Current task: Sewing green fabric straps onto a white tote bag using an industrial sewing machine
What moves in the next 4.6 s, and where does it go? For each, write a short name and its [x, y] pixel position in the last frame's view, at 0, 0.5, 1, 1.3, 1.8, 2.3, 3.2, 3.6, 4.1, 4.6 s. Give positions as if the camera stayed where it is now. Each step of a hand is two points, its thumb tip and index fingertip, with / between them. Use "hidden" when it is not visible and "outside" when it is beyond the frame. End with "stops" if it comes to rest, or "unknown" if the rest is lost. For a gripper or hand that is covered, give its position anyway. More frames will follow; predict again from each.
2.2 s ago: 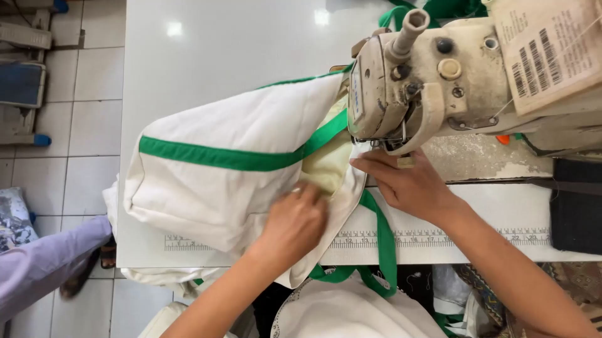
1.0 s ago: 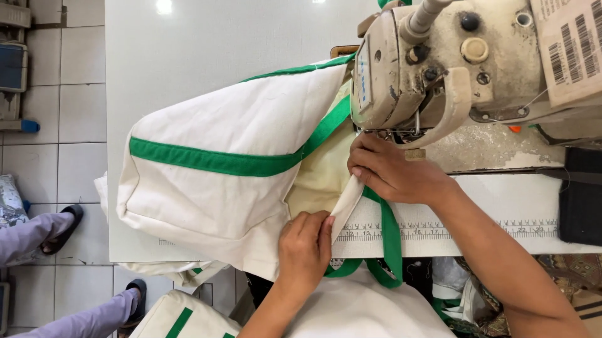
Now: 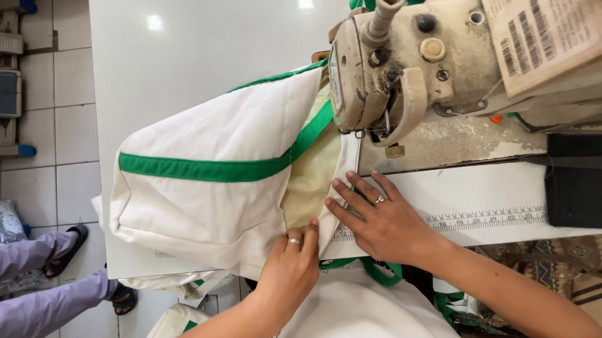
white tote bag with green handles: [237, 177] [266, 198] [269, 189] [268, 190] [272, 189] [278, 177] [269, 180] [266, 177] [269, 197] [270, 201]
left hand: [307, 248]/[313, 222] [360, 224]/[354, 200] [332, 216]/[339, 200] [349, 214]/[350, 188] [336, 211]/[323, 183] [235, 151]/[218, 171] [272, 83]/[279, 56] [172, 36]/[165, 48] [166, 137]/[166, 150] [264, 116]/[278, 95]
right hand: [352, 227]/[327, 202] [359, 226]/[350, 222] [362, 225]/[343, 219] [361, 225]/[344, 218] [368, 226]/[353, 222] [370, 224]/[358, 223] [366, 234]/[358, 225] [369, 231]/[359, 222] [372, 233]/[358, 225] [376, 229]/[351, 222]

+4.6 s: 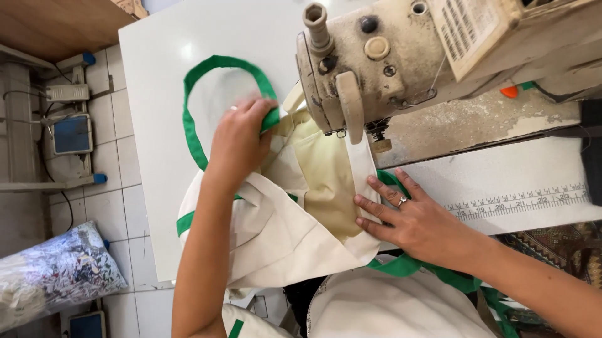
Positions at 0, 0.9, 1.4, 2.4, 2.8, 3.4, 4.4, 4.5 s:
white tote bag with green handles: [277, 207] [293, 216] [275, 216] [269, 218] [254, 239] [271, 225] [273, 220] [272, 220]
small brown cardboard square: hidden hidden hidden hidden hidden [309, 155] [292, 146] [292, 146]
left hand: [265, 129]/[274, 107] [262, 126]/[273, 147] [260, 125]/[274, 136] [252, 118]/[266, 110] [268, 151]/[244, 95] [274, 136]/[281, 133] [281, 151]/[275, 126] [280, 150]/[275, 126]
right hand: [387, 225]/[360, 220] outside/[597, 116] [500, 92]/[508, 108] [372, 200]/[355, 190] [330, 178]/[322, 182] [317, 156]/[322, 148] [297, 152]/[312, 154] [295, 155]/[312, 155]

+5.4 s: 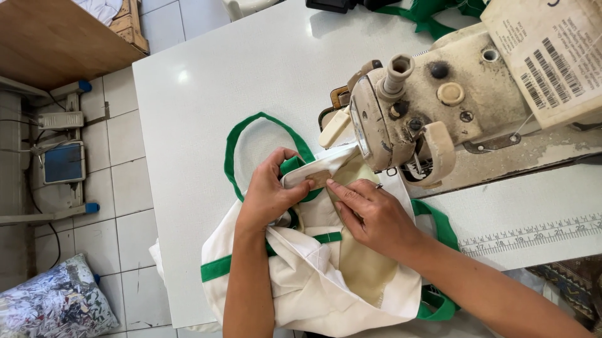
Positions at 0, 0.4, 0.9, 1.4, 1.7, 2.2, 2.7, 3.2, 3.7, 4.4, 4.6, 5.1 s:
white tote bag with green handles: [309, 258] [308, 258] [307, 258] [304, 258] [296, 258] [299, 254] [315, 247] [316, 247] [315, 249] [314, 253] [309, 255] [304, 256]
small brown cardboard square: [320, 178] [319, 179] [319, 179] [322, 182] [389, 179] [393, 186] [388, 189] [387, 192] [388, 194] [391, 194] [388, 196] [386, 196]
left hand: [315, 184]/[305, 161] [314, 184]/[305, 161] [313, 185]/[304, 162] [313, 189]/[305, 165] [313, 189]/[303, 165] [312, 185]/[302, 162] [317, 183]/[305, 160] [317, 185]/[306, 161] [389, 223]/[387, 198] [382, 225]/[391, 201] stops
right hand: [338, 204]/[325, 184] [338, 205]/[326, 186] [338, 203]/[333, 187] [331, 191]/[336, 187] [403, 187]/[406, 181] [409, 183]/[402, 187] [380, 184]/[409, 143] [387, 187]/[403, 172] [388, 189]/[387, 184] [528, 141]/[540, 137] [534, 136]/[548, 147] [399, 180]/[391, 170]

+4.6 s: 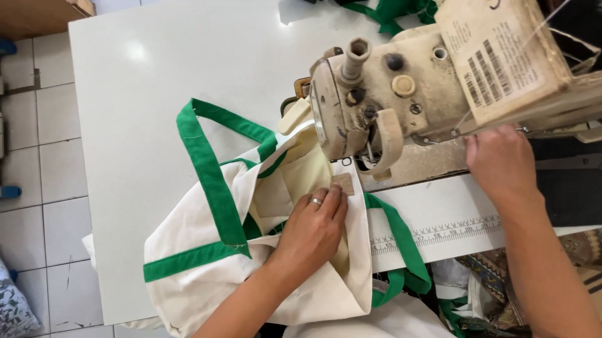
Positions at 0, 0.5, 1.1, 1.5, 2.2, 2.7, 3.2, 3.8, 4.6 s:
white tote bag with green handles: [261, 239] [257, 241] [258, 234] [259, 239] [278, 204] [288, 185] [261, 230] stops
small brown cardboard square: [342, 185] [342, 186] [344, 182] [342, 186] hidden hidden hidden [444, 133] [444, 133]
orange tailor's chalk: hidden [350, 171] hidden hidden hidden hidden [470, 121] stops
loose green fabric strap: hidden hidden hidden hidden outside outside outside [491, 213] outside
right hand: [471, 141]/[481, 151] [354, 171]/[347, 163] [349, 175]/[343, 166] [410, 155]/[429, 137] [368, 98]/[362, 95] [445, 108]/[445, 104] [468, 104]/[468, 101] [423, 204]/[420, 210] [493, 247]/[489, 234]

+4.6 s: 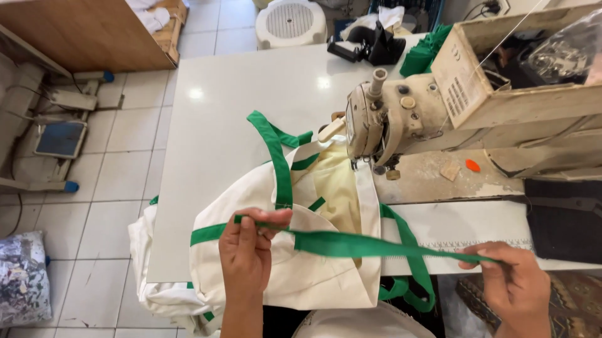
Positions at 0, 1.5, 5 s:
loose green fabric strap: [362, 246] [304, 289] [350, 239]
left hand: [246, 219]/[266, 217] [224, 238]/[242, 233] [233, 223]/[248, 226]

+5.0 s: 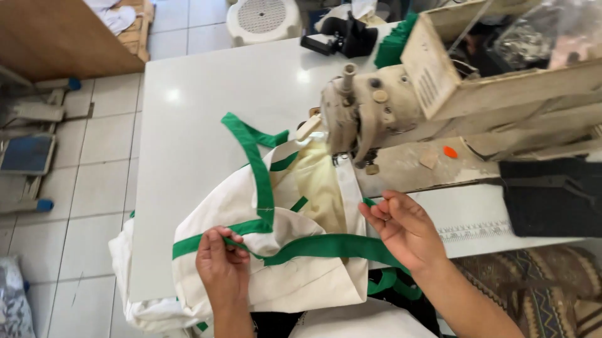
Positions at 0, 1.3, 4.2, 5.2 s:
loose green fabric strap: [325, 246] [349, 274] [363, 261] [343, 282]
left hand: [212, 230]/[228, 232] [284, 267]/[312, 257] [355, 264]/[352, 247] [346, 244]/[354, 241]
right hand: [394, 204]/[386, 197] [366, 258]/[356, 259] unknown

